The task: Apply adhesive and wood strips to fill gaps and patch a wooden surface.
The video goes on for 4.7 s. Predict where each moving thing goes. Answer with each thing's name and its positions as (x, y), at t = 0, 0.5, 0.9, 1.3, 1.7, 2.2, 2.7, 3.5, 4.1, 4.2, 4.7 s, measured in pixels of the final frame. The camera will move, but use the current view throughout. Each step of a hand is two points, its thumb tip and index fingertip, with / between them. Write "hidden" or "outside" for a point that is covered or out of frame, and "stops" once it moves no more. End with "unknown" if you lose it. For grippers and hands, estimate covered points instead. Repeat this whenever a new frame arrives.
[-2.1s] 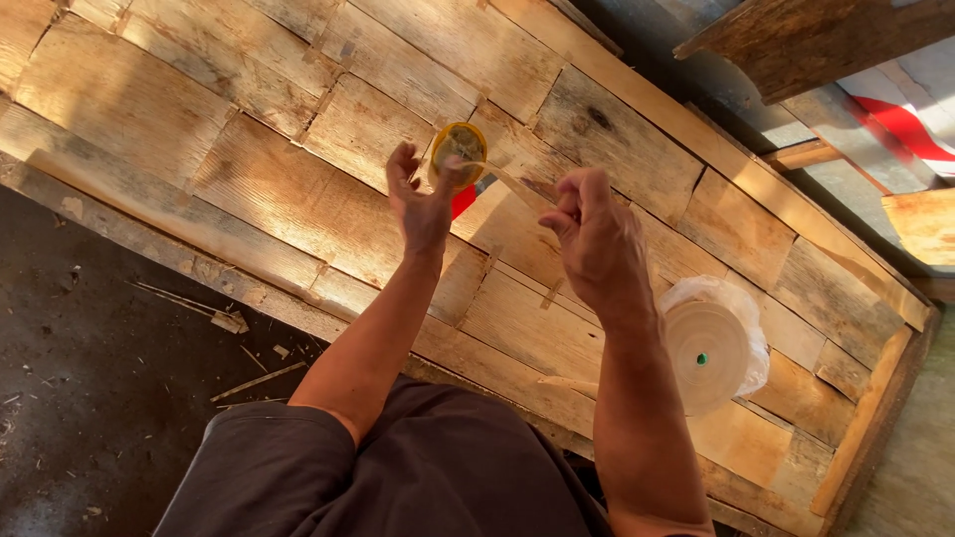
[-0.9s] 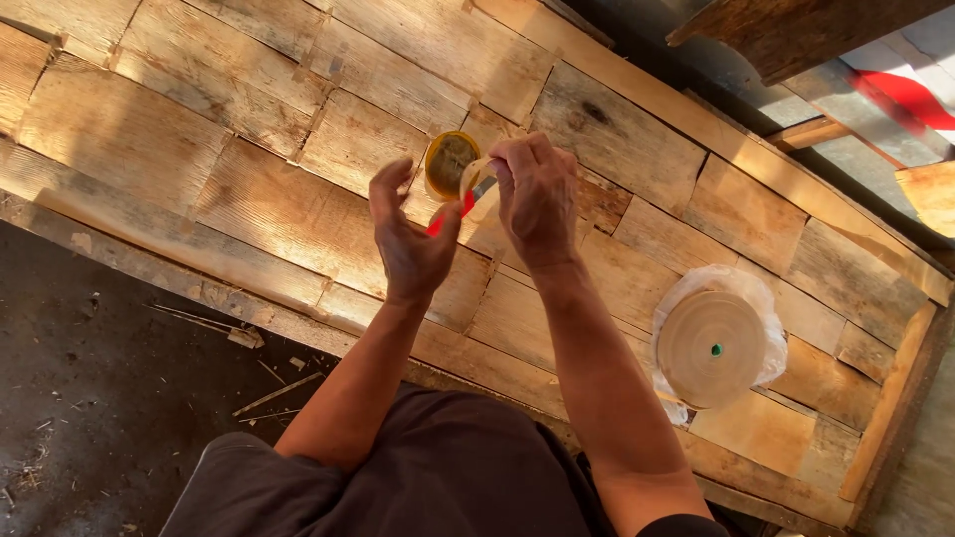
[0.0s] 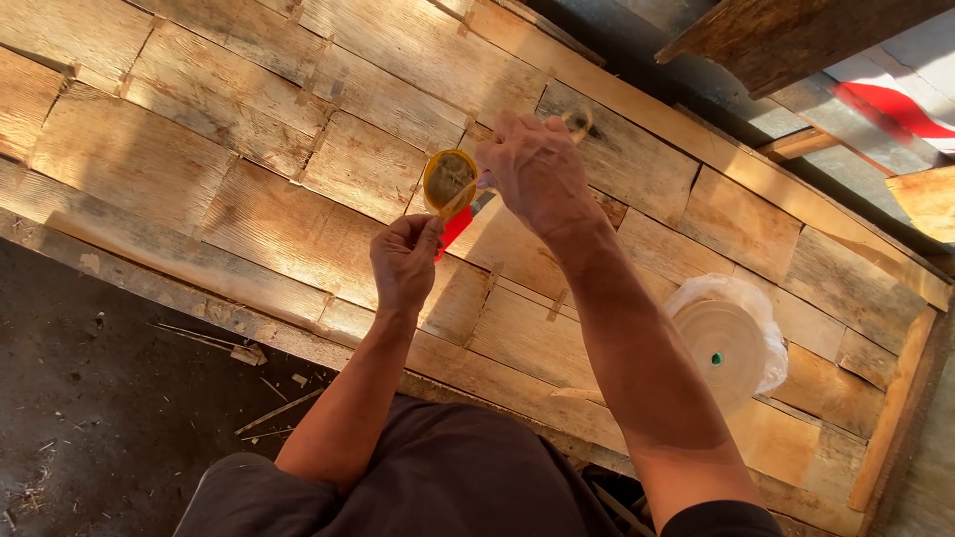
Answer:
perforated brown tape strip: (466, 191) (449, 170) (448, 177) (435, 240) (425, 273) (411, 300) (396, 327) (370, 371) (445, 430) (463, 425) (521, 399)
left hand: (436, 218)/(439, 219) (435, 210)/(438, 215) (433, 214)/(438, 220) (425, 272)/(430, 277) (410, 335)/(416, 338) (388, 386)/(394, 387) (347, 467)/(353, 469) (298, 515)/(312, 513) (385, 401)/(411, 422) (409, 394)/(421, 418) (502, 381)/(480, 384)
right hand: (481, 176)/(492, 169) (448, 194)/(501, 161) (433, 198)/(471, 173) (434, 198)/(473, 176) (429, 206)/(472, 178) (428, 200)/(467, 181) (428, 201)/(467, 180) (464, 192)/(489, 170) (472, 413)/(446, 399) (493, 423)/(479, 410) (546, 407)/(546, 398)

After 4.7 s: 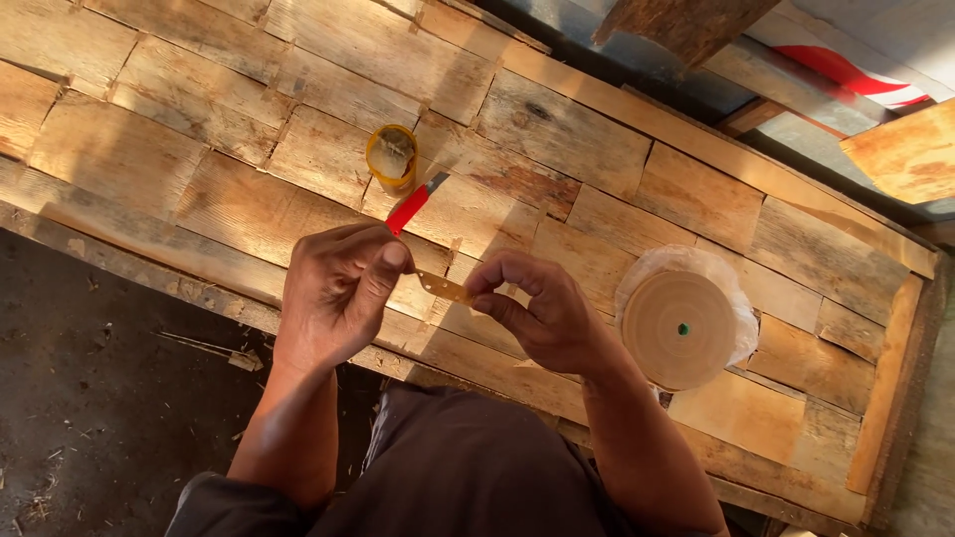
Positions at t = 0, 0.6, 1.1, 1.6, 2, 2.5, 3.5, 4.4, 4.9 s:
perforated brown tape strip: (442, 286) (478, 278) (527, 279) (499, 301) (435, 289) (538, 277) (562, 229) (557, 214) (557, 213)
left hand: (406, 249)/(403, 275) (460, 271)/(446, 250) (487, 283)/(493, 255) (486, 270)/(484, 265) (372, 309)/(365, 300) (532, 289)/(528, 291) (560, 236)/(555, 238) (554, 215)/(553, 221) (554, 222)/(549, 226)
right hand: (472, 300)/(474, 295) (498, 301)/(503, 298) (533, 303)/(531, 308) (543, 308)/(531, 278) (526, 327)/(517, 305) (577, 293)/(563, 278) (570, 213)/(574, 217) (561, 198)/(566, 198) (562, 196)/(575, 197)

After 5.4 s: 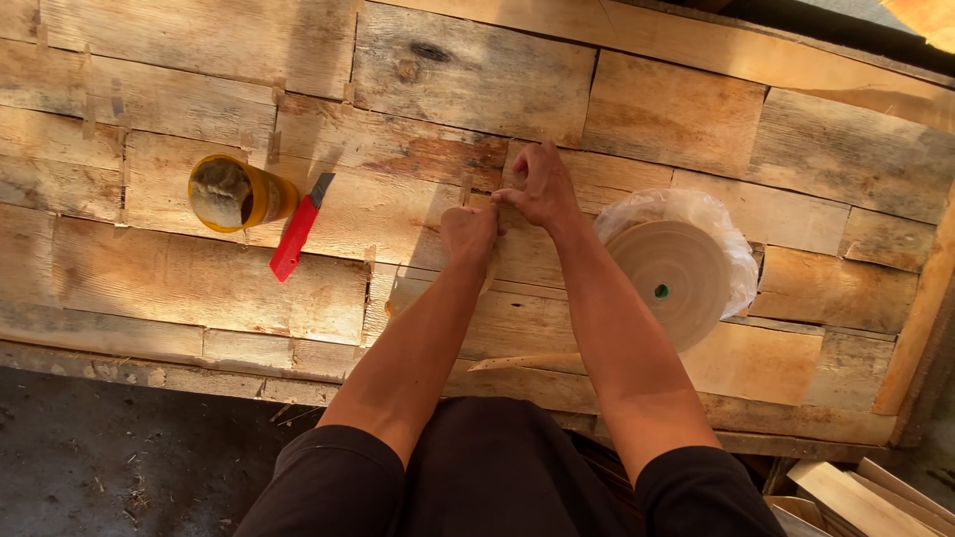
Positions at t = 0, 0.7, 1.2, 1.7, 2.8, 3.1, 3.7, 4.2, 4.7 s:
perforated brown tape strip: (497, 209) (506, 216) (432, 304) (314, 363) (514, 280) (525, 251) (528, 152) (524, 144) (528, 144)
left hand: (498, 201)/(497, 222) (508, 208)/(504, 211) (401, 272)/(404, 267) (200, 404)/(215, 400) (517, 285)/(516, 283) (522, 253)/(518, 251) (529, 153)/(528, 172) stops
right hand: (494, 195)/(522, 171) (493, 204)/(521, 168) (495, 193)/(519, 166) (509, 148)/(497, 163) (515, 278)/(524, 273) (530, 254)/(539, 257) (533, 133)/(542, 138) (526, 128)/(535, 132) (540, 116)/(554, 119)

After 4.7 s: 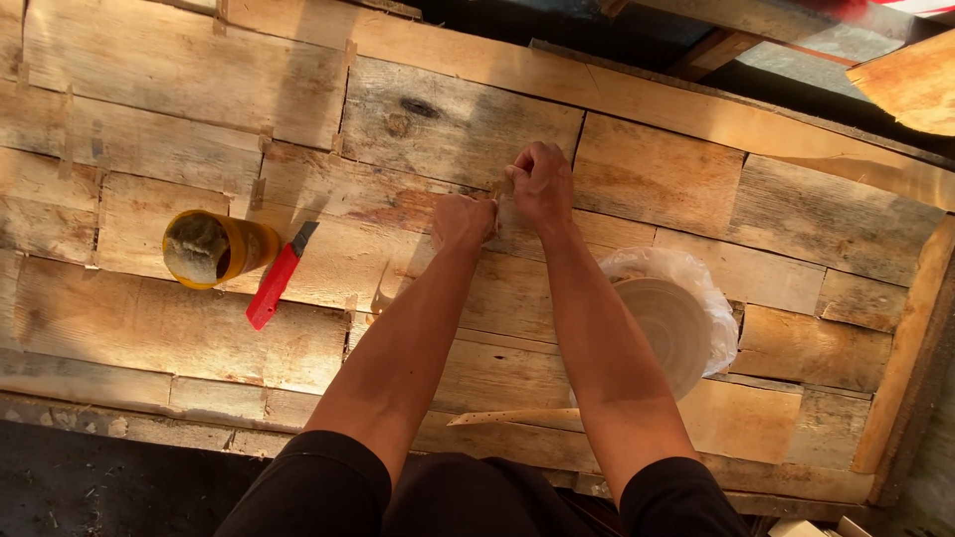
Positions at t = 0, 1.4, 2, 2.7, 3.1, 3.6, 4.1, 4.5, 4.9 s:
perforated brown tape strip: (497, 194) (397, 311) (181, 413) (234, 503) (209, 503) (241, 497) (262, 528) outside outside
large brown tape roll with plastic wrap: (660, 336) (660, 336) (660, 336) (660, 336) (660, 336) (639, 341) (637, 342) (636, 334) (638, 359)
left hand: (496, 202)/(490, 221) (486, 280)/(481, 279) (170, 436)/(164, 433) (204, 497)/(192, 495) (203, 515)/(192, 507) (229, 518)/(219, 496) outside/(218, 522) outside outside
right hand: (509, 167)/(523, 171) (486, 198)/(518, 160) (495, 199)/(522, 164) (539, 342)/(570, 313) (693, 362)/(717, 359) (716, 350)/(707, 355) (722, 352)/(710, 350) (724, 340)/(707, 331) (728, 365)/(696, 336)

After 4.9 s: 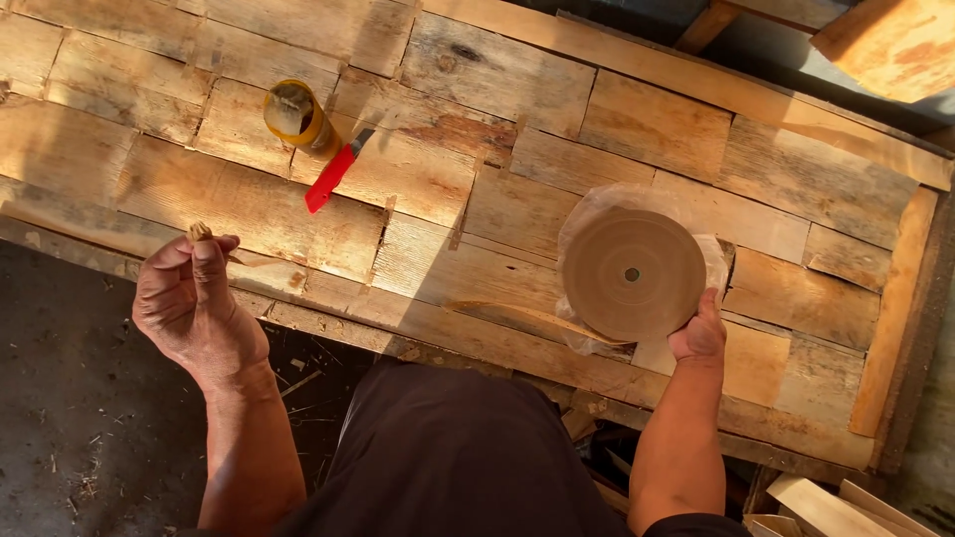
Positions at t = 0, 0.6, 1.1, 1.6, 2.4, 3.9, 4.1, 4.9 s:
perforated brown tape strip: (221, 249) (182, 231) (170, 245) (174, 261) (222, 257) hidden hidden (548, 284)
large brown tape roll with plastic wrap: (633, 274) (608, 245) (478, 45) (404, 4) (418, 53) (405, 59) stops
left hand: (203, 245)/(196, 239) (176, 233)/(176, 233) (120, 243)/(124, 244) (129, 265)/(127, 261) (178, 253)/(181, 254) unknown
right hand: (715, 284)/(687, 269) (695, 254)/(676, 237) (571, 50)/(565, 37) (480, 29)/(482, 24) (483, 96)/(476, 97) (518, 153)/(551, 120) (526, 164)/(554, 126) (558, 284)/(545, 278)

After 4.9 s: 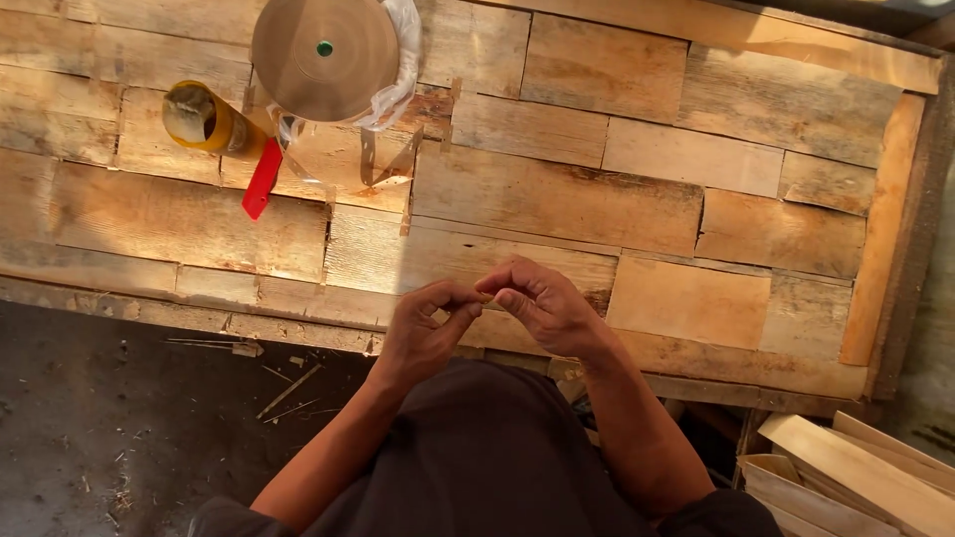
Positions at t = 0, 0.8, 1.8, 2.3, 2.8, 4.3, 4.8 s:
perforated brown tape strip: (486, 297) (449, 318) (493, 229) (513, 180) (518, 105) stops
left hand: (479, 308)/(482, 302) (451, 323)/(437, 273) (483, 241)/(482, 226) (501, 195)/(501, 200) (515, 122)/(515, 134) (512, 114)/(512, 121) (515, 105)/(514, 123)
right hand: (495, 297)/(484, 289) (453, 324)/(463, 323) (505, 223)/(519, 224) (527, 156)/(538, 157) (524, 76)/(533, 81) (517, 77)/(531, 69) (506, 100)/(530, 68)

